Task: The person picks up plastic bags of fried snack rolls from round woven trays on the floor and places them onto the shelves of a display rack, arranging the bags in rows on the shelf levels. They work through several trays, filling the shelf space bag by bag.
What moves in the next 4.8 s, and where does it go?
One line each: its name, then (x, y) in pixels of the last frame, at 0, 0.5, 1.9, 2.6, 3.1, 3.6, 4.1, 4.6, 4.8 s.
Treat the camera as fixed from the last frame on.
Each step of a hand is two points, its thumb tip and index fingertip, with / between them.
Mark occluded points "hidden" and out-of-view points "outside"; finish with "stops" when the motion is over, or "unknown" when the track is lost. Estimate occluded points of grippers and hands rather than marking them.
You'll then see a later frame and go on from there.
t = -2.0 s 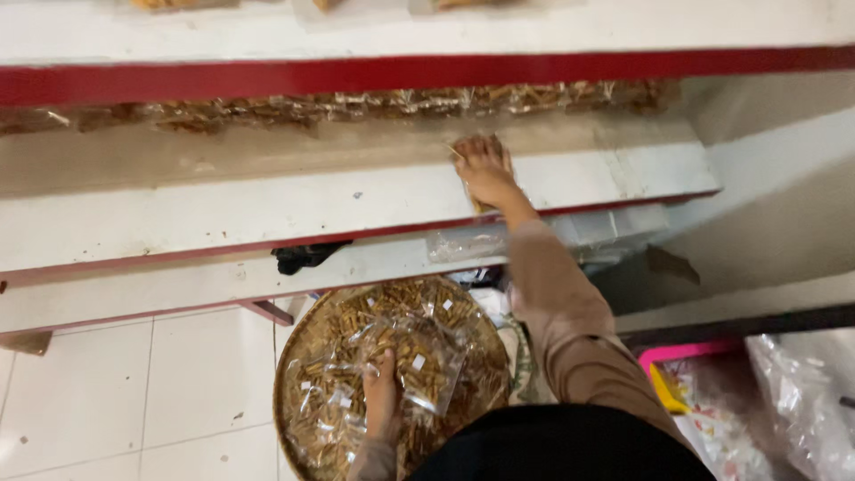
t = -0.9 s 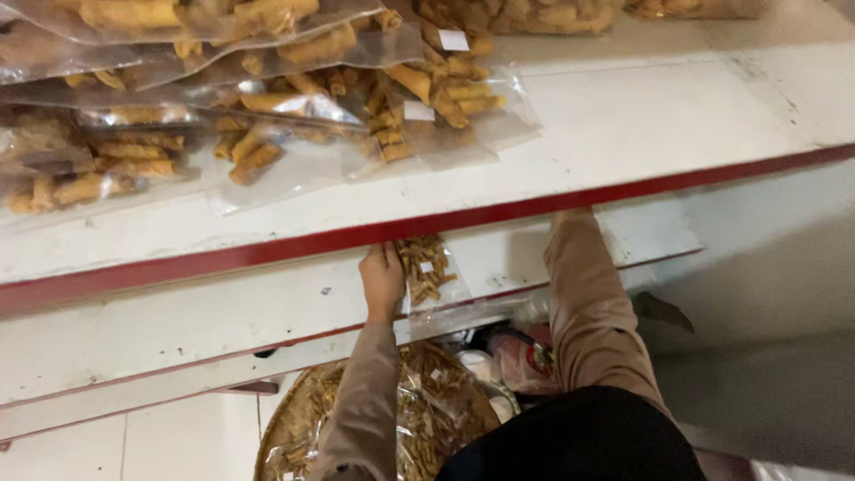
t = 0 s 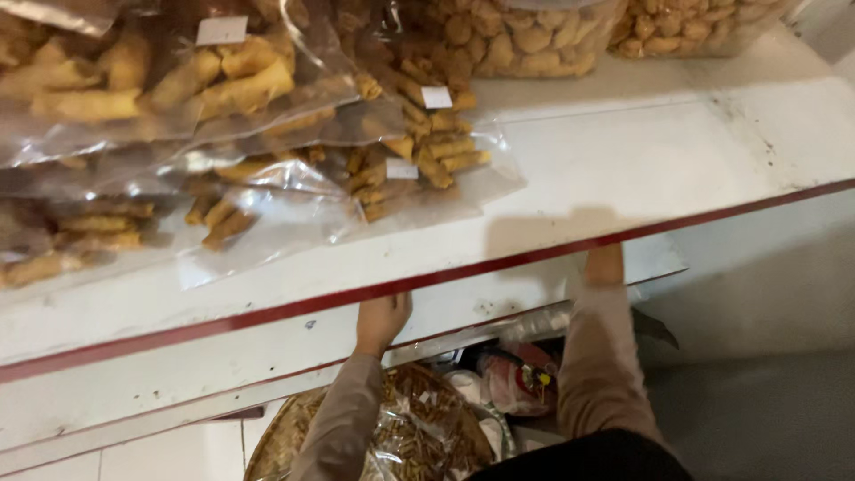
clear bag of fried snack rolls: hidden hidden hidden outside (514, 311) (482, 326) (538, 271) hidden hidden
clear bag of fried snack rolls: hidden hidden hidden outside (431, 284) (417, 281) (416, 277) (418, 303) (421, 310)
left hand: (407, 287)/(403, 282) (405, 295)/(403, 280) outside outside (419, 297)/(401, 278) (470, 336)/(467, 310) (453, 280)/(444, 268) (409, 290)/(394, 286) (407, 294)/(398, 288)
right hand: (574, 183)/(583, 176) (531, 185)/(546, 174) outside outside/(493, 474) (504, 357)/(516, 331) (525, 293)/(517, 275) (560, 286)/(550, 275) (604, 131)/(592, 126) (580, 118)/(574, 117)

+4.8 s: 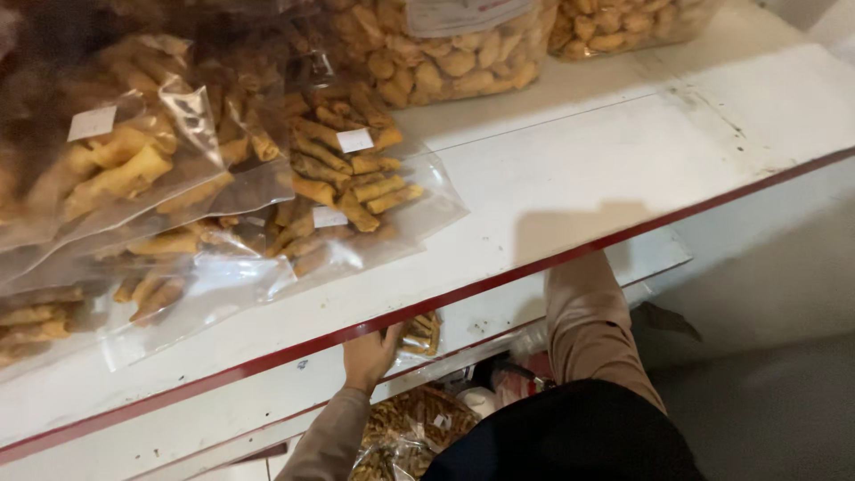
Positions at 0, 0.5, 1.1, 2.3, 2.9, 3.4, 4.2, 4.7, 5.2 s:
clear bag of fried snack rolls: (418, 334) (425, 324) (555, 273) hidden hidden hidden hidden hidden hidden
clear bag of fried snack rolls: hidden hidden hidden hidden hidden hidden outside (439, 468) outside
left hand: (402, 319)/(395, 314) (394, 309)/(391, 309) (457, 305)/(433, 287) (450, 316)/(426, 312) outside outside outside outside outside
right hand: (555, 119)/(551, 118) (421, 339)/(471, 309) (571, 268)/(577, 260) (645, 215)/(637, 199) outside outside outside outside/(470, 460) outside

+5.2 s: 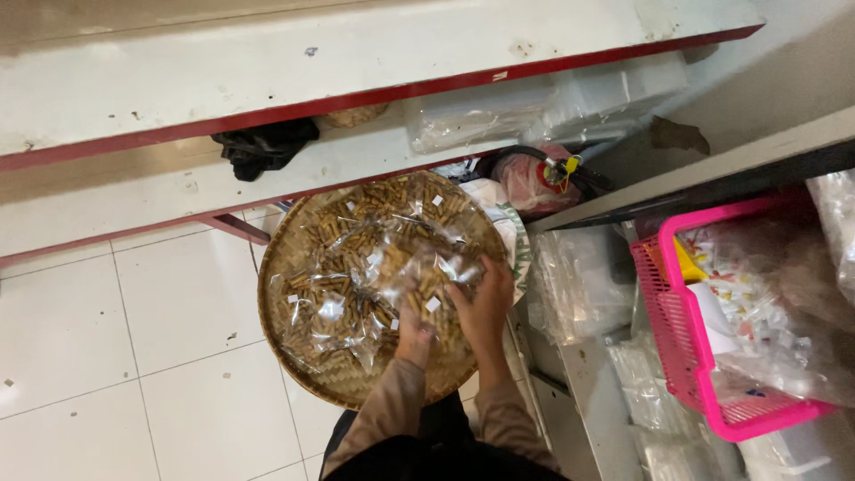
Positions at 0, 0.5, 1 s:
clear bag of fried snack rolls: (401, 265) (382, 242) (392, 166)
clear bag of fried snack rolls: (438, 291) (442, 297) (471, 204)
left hand: (414, 272)/(427, 264) (404, 255)/(417, 251) (415, 195)/(422, 193)
right hand: (448, 281)/(474, 257) (461, 314)/(464, 284) (511, 202)/(503, 177)

